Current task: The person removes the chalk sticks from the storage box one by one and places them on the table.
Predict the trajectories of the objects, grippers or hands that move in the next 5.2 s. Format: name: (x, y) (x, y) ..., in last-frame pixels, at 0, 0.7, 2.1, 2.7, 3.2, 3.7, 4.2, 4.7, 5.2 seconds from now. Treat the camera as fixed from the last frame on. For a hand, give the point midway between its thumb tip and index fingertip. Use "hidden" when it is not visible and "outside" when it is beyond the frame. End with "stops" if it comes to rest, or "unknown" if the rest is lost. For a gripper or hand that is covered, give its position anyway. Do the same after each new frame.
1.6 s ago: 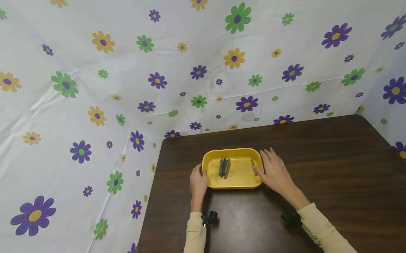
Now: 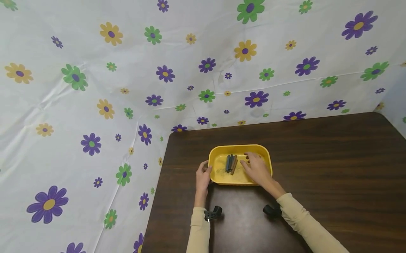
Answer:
brown chalk stick: (234, 167) (234, 167) hidden (232, 164) (231, 164) (231, 163) (232, 160) (247, 151) (261, 149)
right hand: (243, 158) (236, 159) (232, 159) (232, 157) (230, 158) (232, 159) (233, 156) (247, 147) (262, 144)

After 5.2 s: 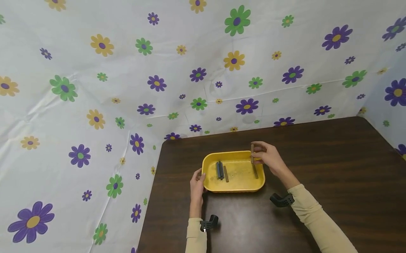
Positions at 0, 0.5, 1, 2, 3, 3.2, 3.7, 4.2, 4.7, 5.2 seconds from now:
brown chalk stick: (252, 154) (265, 152) (277, 154) (290, 162) (290, 166) stops
right hand: (253, 149) (267, 147) (279, 149) (292, 158) (293, 161) (294, 160) (292, 155) (285, 151) (276, 150) (266, 153)

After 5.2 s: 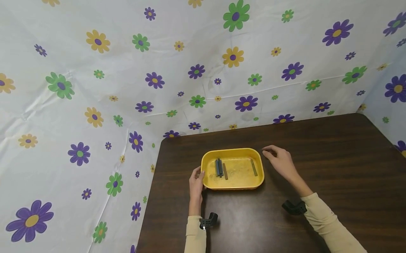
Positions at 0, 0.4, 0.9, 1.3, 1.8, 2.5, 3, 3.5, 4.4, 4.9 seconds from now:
right hand: (265, 151) (253, 156) (243, 162) (238, 166) (234, 169) (227, 169) (225, 168) (221, 166) (220, 166) (222, 163)

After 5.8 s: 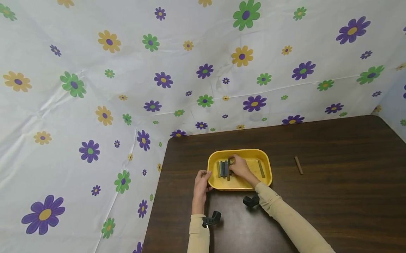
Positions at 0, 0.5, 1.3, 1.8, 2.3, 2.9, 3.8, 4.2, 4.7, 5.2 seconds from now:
dark green chalk stick: (229, 166) (232, 164) (247, 155) (263, 152) (274, 152) (286, 155) (301, 162) (304, 164) stops
right hand: (229, 163) (231, 162) (247, 151) (264, 146) (275, 147) (287, 149) (305, 157) (307, 161) stops

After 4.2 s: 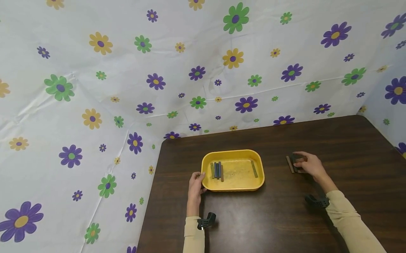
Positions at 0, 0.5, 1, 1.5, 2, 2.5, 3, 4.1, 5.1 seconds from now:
right hand: (297, 160) (296, 161) (296, 160) (297, 156) (290, 149) (283, 147) (274, 147) (251, 154) (236, 163)

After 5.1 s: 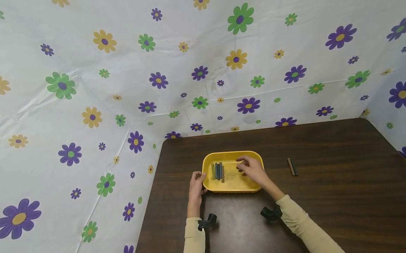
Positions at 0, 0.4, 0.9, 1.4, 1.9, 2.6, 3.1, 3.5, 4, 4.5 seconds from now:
right hand: (237, 164) (231, 170) (227, 172) (224, 172) (222, 172) (221, 173) (222, 172) (221, 171) (220, 170) (225, 165)

